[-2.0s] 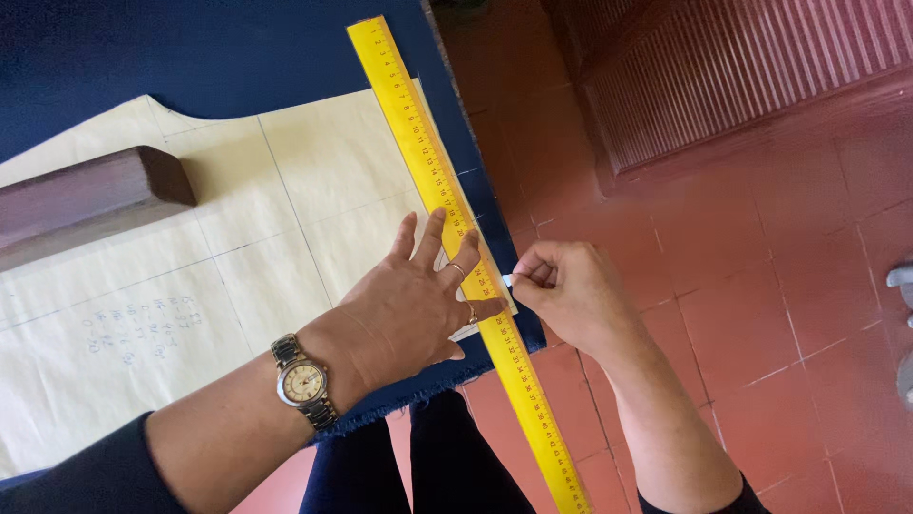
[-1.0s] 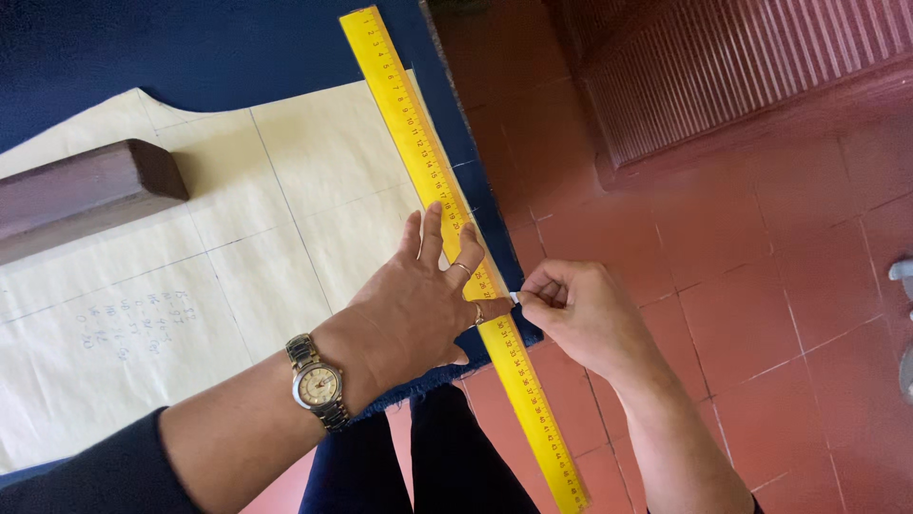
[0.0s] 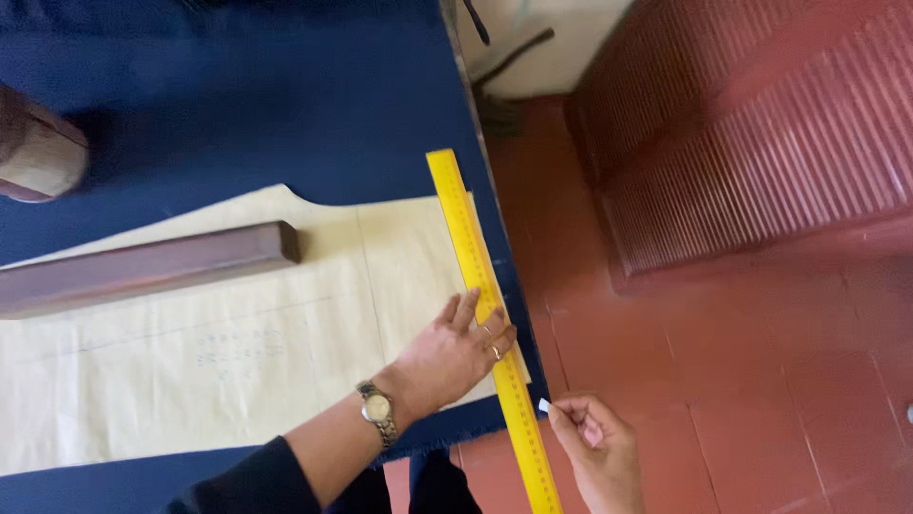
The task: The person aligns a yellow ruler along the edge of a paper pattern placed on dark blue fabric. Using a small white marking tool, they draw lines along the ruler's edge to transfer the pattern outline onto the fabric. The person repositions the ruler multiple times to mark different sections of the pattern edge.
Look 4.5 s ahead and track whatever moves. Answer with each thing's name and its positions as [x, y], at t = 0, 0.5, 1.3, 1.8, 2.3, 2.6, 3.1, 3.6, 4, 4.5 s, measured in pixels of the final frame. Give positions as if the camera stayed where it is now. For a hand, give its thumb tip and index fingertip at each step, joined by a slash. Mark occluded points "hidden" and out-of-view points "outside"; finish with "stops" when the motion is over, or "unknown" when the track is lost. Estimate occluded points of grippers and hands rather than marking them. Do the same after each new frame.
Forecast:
long yellow ruler: [502, 357] [498, 353] [489, 336] [494, 339] [497, 342] [505, 337] [326, 298] [254, 373] stops
small white tailor's chalk: [544, 405] [500, 308] [462, 262] [548, 398] [528, 471] [543, 463] [497, 313] [369, 344] [408, 297] [409, 298]
left hand: [480, 356]/[515, 330] [484, 353]/[508, 331] [441, 339]/[472, 307] [407, 347]/[482, 306] [410, 342]/[455, 296] [460, 360]/[470, 334] [490, 372]/[489, 336] [501, 389]/[517, 338] [505, 382]/[502, 356] [409, 398]/[418, 372]
right hand: [553, 412]/[551, 414] [506, 315]/[501, 304] [465, 263]/[462, 262] [531, 385]/[534, 383] [527, 472]/[530, 478] [550, 471]/[550, 468] [499, 313]/[506, 311] [369, 343]/[378, 343] [409, 297]/[417, 302] [410, 297]/[411, 292]

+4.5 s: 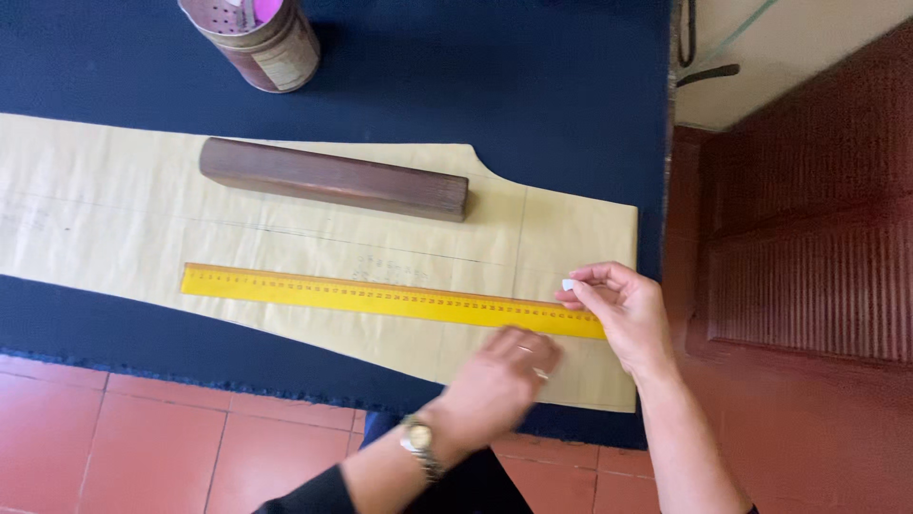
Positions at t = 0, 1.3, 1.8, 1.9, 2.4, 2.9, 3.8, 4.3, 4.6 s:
long yellow ruler: [405, 303] [399, 310] [400, 280] stops
small white tailor's chalk: [568, 284] [579, 270] [520, 136] [496, 121] [461, 96] [448, 100] [460, 88] [445, 120] [445, 122]
left hand: [543, 375]/[561, 356] [336, 320]/[372, 302] [485, 182]/[466, 142] [499, 178]/[471, 145] [509, 184]/[475, 148] [508, 182]/[475, 153] [509, 180]/[473, 151] [510, 188]/[473, 150] [510, 189]/[473, 148]
right hand: [571, 285]/[571, 280] [581, 273]/[576, 266] [520, 139]/[520, 138] [498, 123]/[500, 117] [463, 95]/[468, 100] [455, 96]/[456, 102] [463, 86]/[463, 87] [452, 119]/[457, 118] [451, 121]/[456, 121]

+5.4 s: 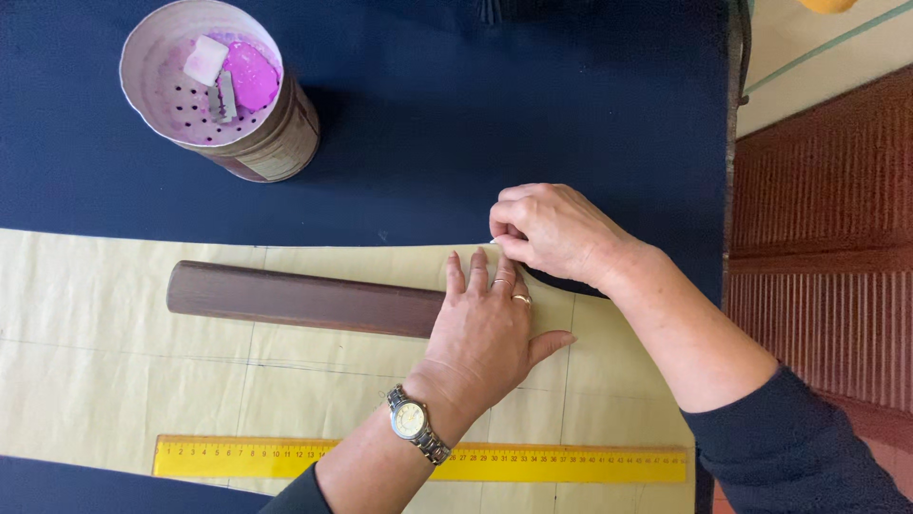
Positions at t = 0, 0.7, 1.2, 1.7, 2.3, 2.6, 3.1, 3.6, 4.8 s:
small white tailor's chalk: [495, 241] [525, 234] [515, 244] [517, 246] [521, 246] [518, 249] [523, 263] [532, 267] [587, 281]
left hand: [573, 341]/[512, 273] [577, 337]/[512, 272] [569, 332]/[509, 280] [569, 333]/[510, 277] [570, 328]/[514, 276] [568, 327]/[517, 277] [566, 325]/[517, 274] [573, 341]/[529, 289] [570, 340]/[543, 294]
right hand: [507, 245]/[516, 244] [536, 238]/[537, 237] [523, 250]/[519, 246] [526, 252]/[522, 249] [529, 254]/[525, 249] [528, 255]/[524, 250] [530, 265]/[529, 262] [537, 270]/[537, 267] [599, 284]/[596, 282]

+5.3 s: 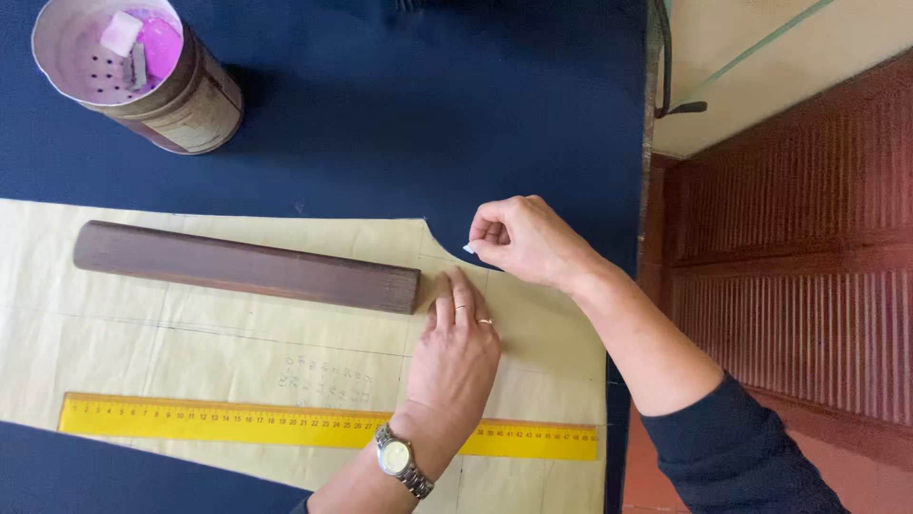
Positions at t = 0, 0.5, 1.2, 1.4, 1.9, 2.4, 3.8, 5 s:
small white tailor's chalk: [469, 247] [461, 253] [493, 266] [511, 267] [498, 267] [554, 278] [595, 278] [608, 288]
left hand: [474, 325]/[464, 277] [480, 321]/[475, 274] [485, 324]/[494, 281] [492, 325]/[502, 283] [507, 329]/[542, 288] [508, 325]/[545, 286] [555, 328]/[577, 302] [564, 327]/[599, 305]
right hand: [473, 246]/[478, 253] [466, 251]/[467, 256] [508, 265]/[506, 270] [524, 265]/[525, 273] [513, 265]/[514, 273] [567, 278]/[573, 282] [610, 283]/[616, 285] [622, 290]/[631, 295]

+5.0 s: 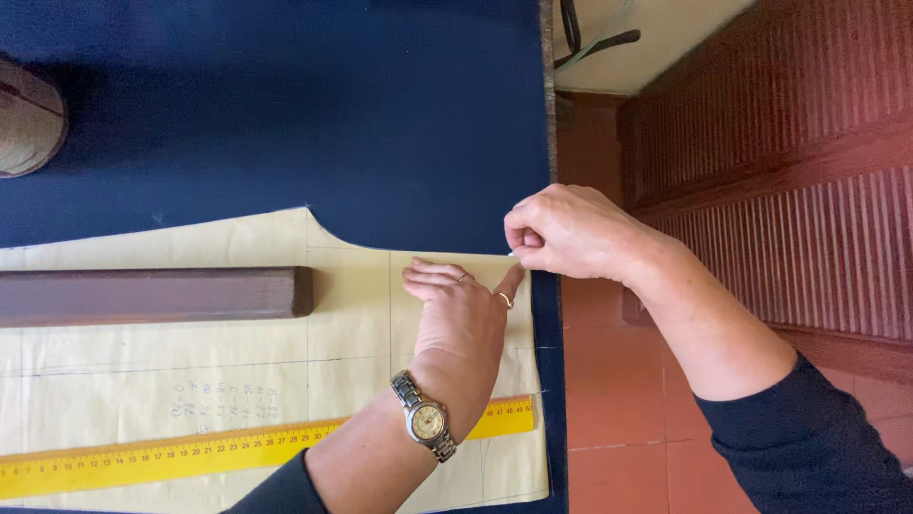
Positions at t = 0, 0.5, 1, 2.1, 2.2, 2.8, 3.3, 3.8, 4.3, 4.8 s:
small white tailor's chalk: [512, 254] [529, 256] [617, 289] outside outside outside [561, 508] stops
left hand: [479, 301]/[518, 271] [487, 298]/[519, 265] [467, 287]/[522, 260] [520, 484]/[525, 489] [521, 485]/[528, 493] [509, 487]/[518, 496] [511, 483]/[522, 494] [521, 504]/[522, 496] stops
right hand: [528, 254]/[537, 258] [545, 250]/[553, 260] [625, 293]/[623, 294] outside outside outside outside outside/[554, 513] outside outside

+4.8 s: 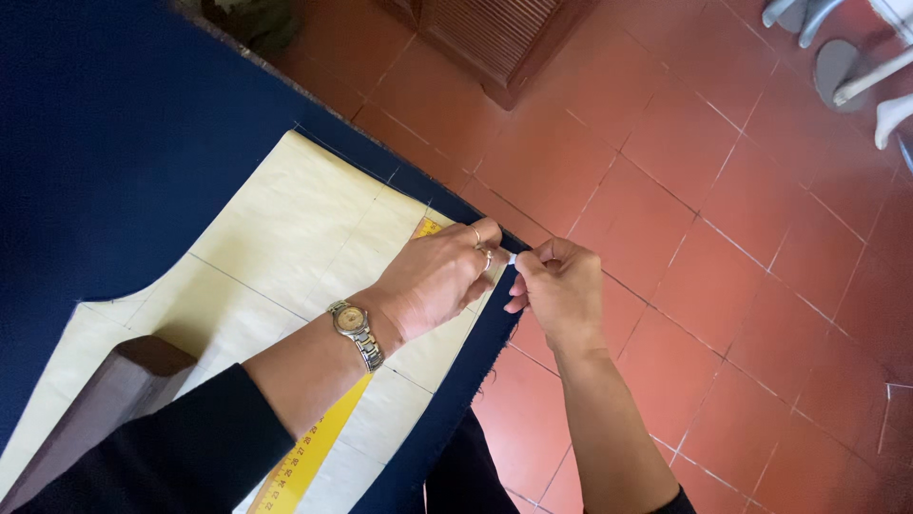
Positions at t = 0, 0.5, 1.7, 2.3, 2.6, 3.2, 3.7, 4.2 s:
small white tailor's chalk: [512, 258] [511, 259] [515, 259] [508, 269] [498, 285] [499, 290] [492, 297] [469, 345]
left hand: [488, 284]/[481, 278] [487, 284]/[487, 273] [488, 283]/[495, 265] [488, 281]/[500, 262] [487, 279]/[500, 259] [478, 299]/[498, 261] stops
right hand: [524, 267]/[517, 266] [523, 266]/[517, 266] [526, 265]/[520, 264] [519, 272]/[515, 273] [510, 290]/[504, 291] [508, 294]/[505, 296] [499, 300]/[497, 302] [476, 348]/[474, 351]

